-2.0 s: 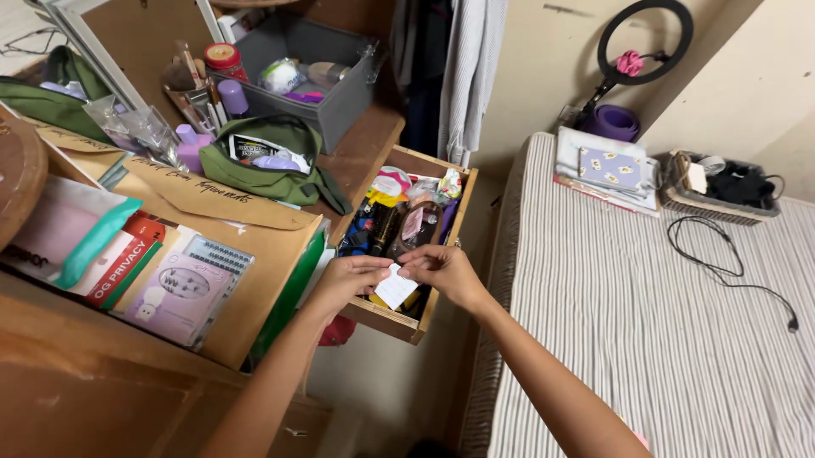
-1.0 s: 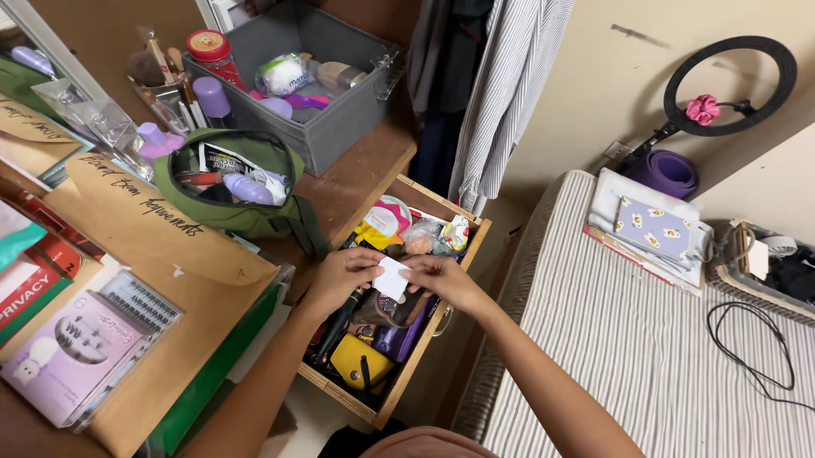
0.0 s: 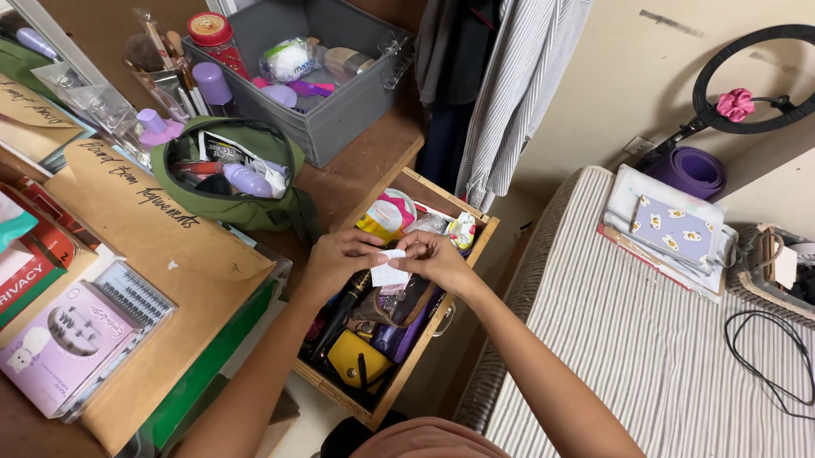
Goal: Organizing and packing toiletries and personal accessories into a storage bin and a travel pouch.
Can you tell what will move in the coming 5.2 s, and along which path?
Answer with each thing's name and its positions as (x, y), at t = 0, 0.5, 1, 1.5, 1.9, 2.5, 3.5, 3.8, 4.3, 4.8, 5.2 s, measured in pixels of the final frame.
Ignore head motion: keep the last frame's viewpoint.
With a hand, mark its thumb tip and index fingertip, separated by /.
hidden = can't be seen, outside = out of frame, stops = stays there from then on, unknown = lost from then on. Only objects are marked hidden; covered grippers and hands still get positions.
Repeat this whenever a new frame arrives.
small white paper packet: (390, 268) (401, 259) (412, 272) (391, 294) hidden hidden hidden hidden hidden hidden hidden
green zip travel pouch: (229, 174) (229, 174) (229, 174) (229, 174) (229, 174) (229, 174) (229, 174) (224, 153) (260, 165) (277, 177) (279, 179)
left hand: (382, 260)/(378, 244) (389, 255)/(390, 249) (402, 280)/(406, 261) (387, 287)/(376, 278) (395, 294)/(388, 288) (381, 264)/(380, 247) (266, 224)/(221, 165) (227, 208)/(212, 179) (265, 210)/(248, 200) (292, 228)/(295, 216) (288, 210)/(288, 216)
right hand: (395, 263)/(400, 254) (415, 253)/(415, 252) (424, 272)/(420, 262) (404, 296)/(400, 290) (391, 310)/(399, 302) (412, 257)/(405, 234) (299, 206)/(295, 165) (270, 163)/(263, 132) (317, 168)/(291, 143) (339, 191)/(304, 162) (338, 194)/(308, 158)

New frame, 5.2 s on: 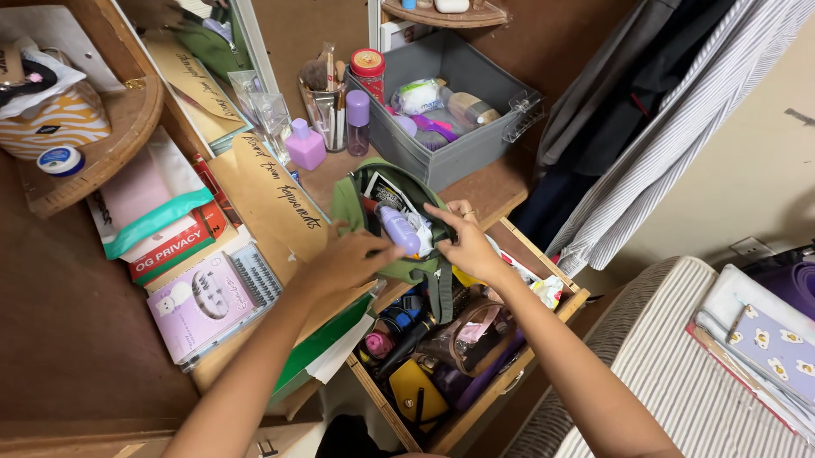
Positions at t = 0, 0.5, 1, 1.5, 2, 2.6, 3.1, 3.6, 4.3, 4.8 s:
green zip travel pouch: (392, 220) (399, 230) (393, 223) (402, 235) (435, 237) (455, 245) (452, 238) (446, 233) (463, 227) (472, 220)
left hand: (397, 253)/(392, 256) (356, 244)/(343, 213) (389, 232)/(384, 201) (392, 222)/(382, 184) (398, 217)/(390, 172) (372, 186)/(349, 165) (391, 224)/(389, 210) (354, 189)/(341, 166) (383, 218)/(388, 199) (409, 257)/(422, 234)
right hand: (443, 247)/(425, 207) (456, 237)/(443, 202) (382, 298)/(396, 237) (426, 256)/(424, 246) (473, 255)/(468, 242) (499, 266)/(494, 250) (498, 254)/(491, 239) (489, 250)/(482, 235) (501, 241)/(500, 227) (513, 232)/(513, 221)

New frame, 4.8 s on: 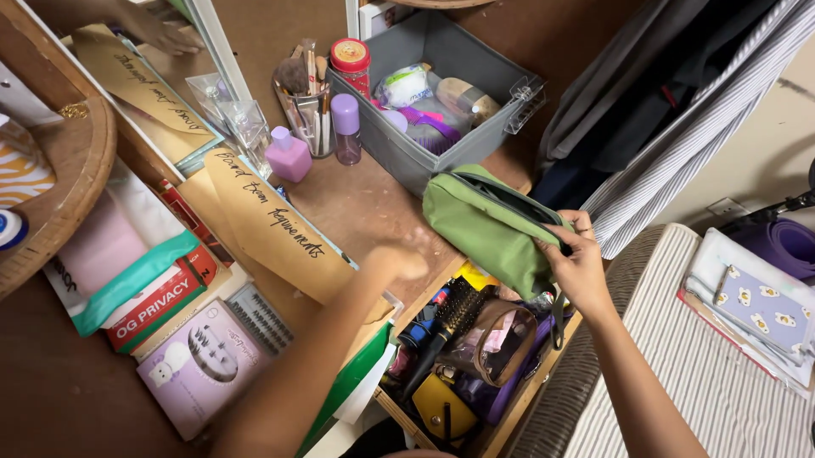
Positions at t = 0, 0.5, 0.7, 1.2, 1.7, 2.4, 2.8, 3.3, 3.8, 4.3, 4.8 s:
green zip travel pouch: (493, 229) (526, 244) (556, 256) (728, 406) outside outside outside outside hidden hidden hidden
clear hair claw clip: (523, 103) (523, 103) (523, 103) (523, 103) (523, 103) (523, 103) (523, 103) (523, 103) (523, 103) (515, 120) (512, 125)
left hand: (413, 262)/(424, 235) (461, 223)/(447, 224) (522, 223)/(498, 254) (701, 355)/(660, 367) outside outside/(646, 445) (690, 453)/(690, 414) (501, 222)/(495, 183) (443, 140)/(434, 121) (443, 159)/(436, 142) (437, 166)/(432, 146)
right hand: (538, 239)/(536, 226) (573, 265)/(573, 248) (594, 285)/(597, 268) (728, 450)/(763, 428) outside outside outside (592, 287)/(580, 269) (518, 115)/(511, 94) (543, 113)/(512, 92) (537, 119)/(521, 96)

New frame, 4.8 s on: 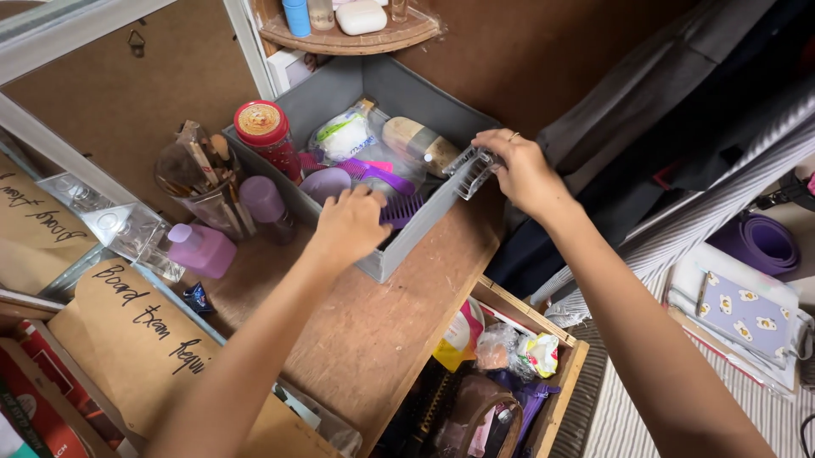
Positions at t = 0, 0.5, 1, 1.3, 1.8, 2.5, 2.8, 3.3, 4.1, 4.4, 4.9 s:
clear hair claw clip: (470, 170) (471, 173) (483, 161) (498, 158) (506, 143) (518, 153) (516, 156) (556, 209) outside outside outside
white and green plastic packet: (345, 135) (343, 128) (371, 150) (436, 155) (486, 155) (495, 161) (496, 164) (530, 219) outside outside outside
wooden brush in clear plastic bag: (419, 144) (419, 144) (419, 144) (419, 144) (419, 144) (438, 156) (425, 153) (461, 145) outside outside (646, 455)
left hand: (387, 230)/(380, 205) (371, 167)/(372, 120) (358, 160)/(353, 132) (443, 157)/(445, 158) (397, 173)/(398, 157) (407, 153)/(435, 120) (402, 182)/(413, 137) (446, 167)/(441, 117) outside/(722, 457) outside/(642, 423) outside/(609, 406)
right hand: (499, 169)/(477, 145) (498, 183)/(486, 151) (493, 182)/(499, 148) (513, 122)/(479, 127) (521, 115)/(490, 123) (528, 119)/(506, 133) (528, 122)/(504, 133) (576, 170)/(537, 170) outside outside outside

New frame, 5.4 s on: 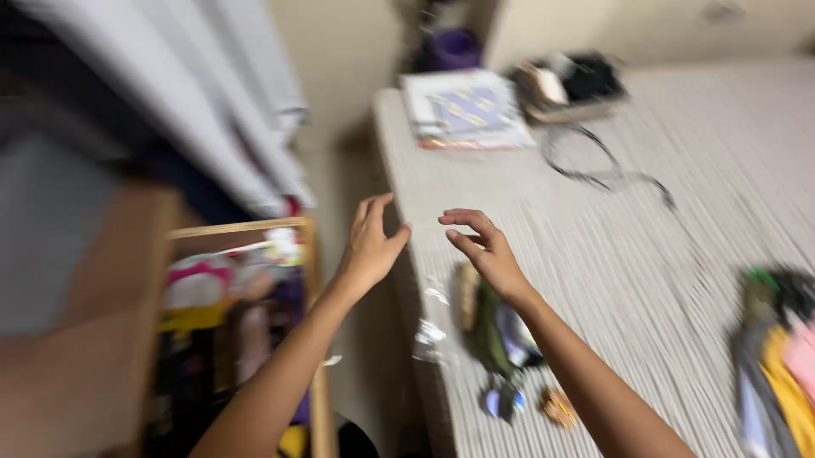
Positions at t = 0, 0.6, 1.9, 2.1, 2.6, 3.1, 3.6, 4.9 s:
lavender computer mouse: hidden hidden outside outside (93, 393) (76, 429) stops
left hand: (409, 226)/(388, 196) outside outside outside outside outside (22, 296)/(30, 240) outside
right hand: (450, 234)/(441, 222) outside outside outside (7, 445)/outside (12, 435)/outside outside outside

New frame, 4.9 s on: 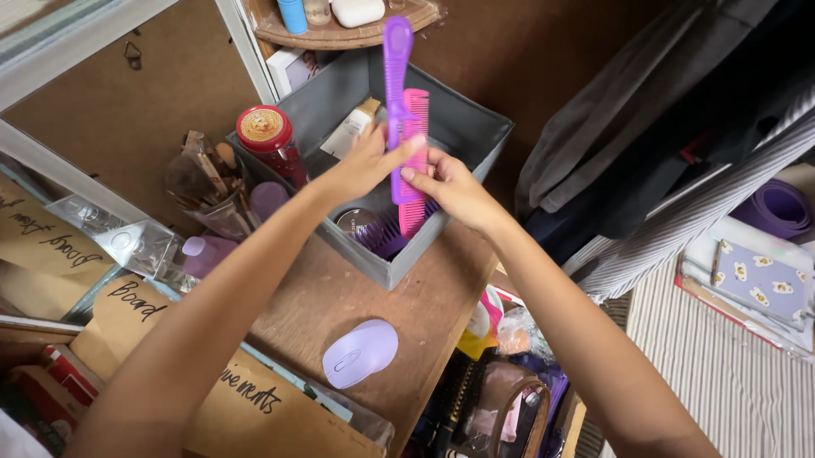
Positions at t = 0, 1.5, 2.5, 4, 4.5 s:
purple handled comb: (400, 112) (477, 100) (512, 83) (505, 87) (505, 92)
pink comb: (415, 163) (488, 160) (505, 147) (499, 153) (498, 158)
purple wide-tooth comb: (386, 234) (439, 142) (472, 113) (463, 119) (463, 121)
round silver-rimmed compact: (358, 225) (430, 154) (456, 133) (450, 137) (451, 140)
white tube with gold cap: (350, 129) (350, 129) hidden (400, 212) (399, 204)
left hand: (417, 148)/(409, 126) (410, 119)/(429, 130) (419, 160)/(429, 156) (429, 232)/(421, 210) (422, 226)/(413, 205)
right hand: (405, 171)/(398, 157) (451, 151)/(459, 152) (482, 136)/(480, 136) (477, 137)/(478, 140) (476, 140)/(476, 141)

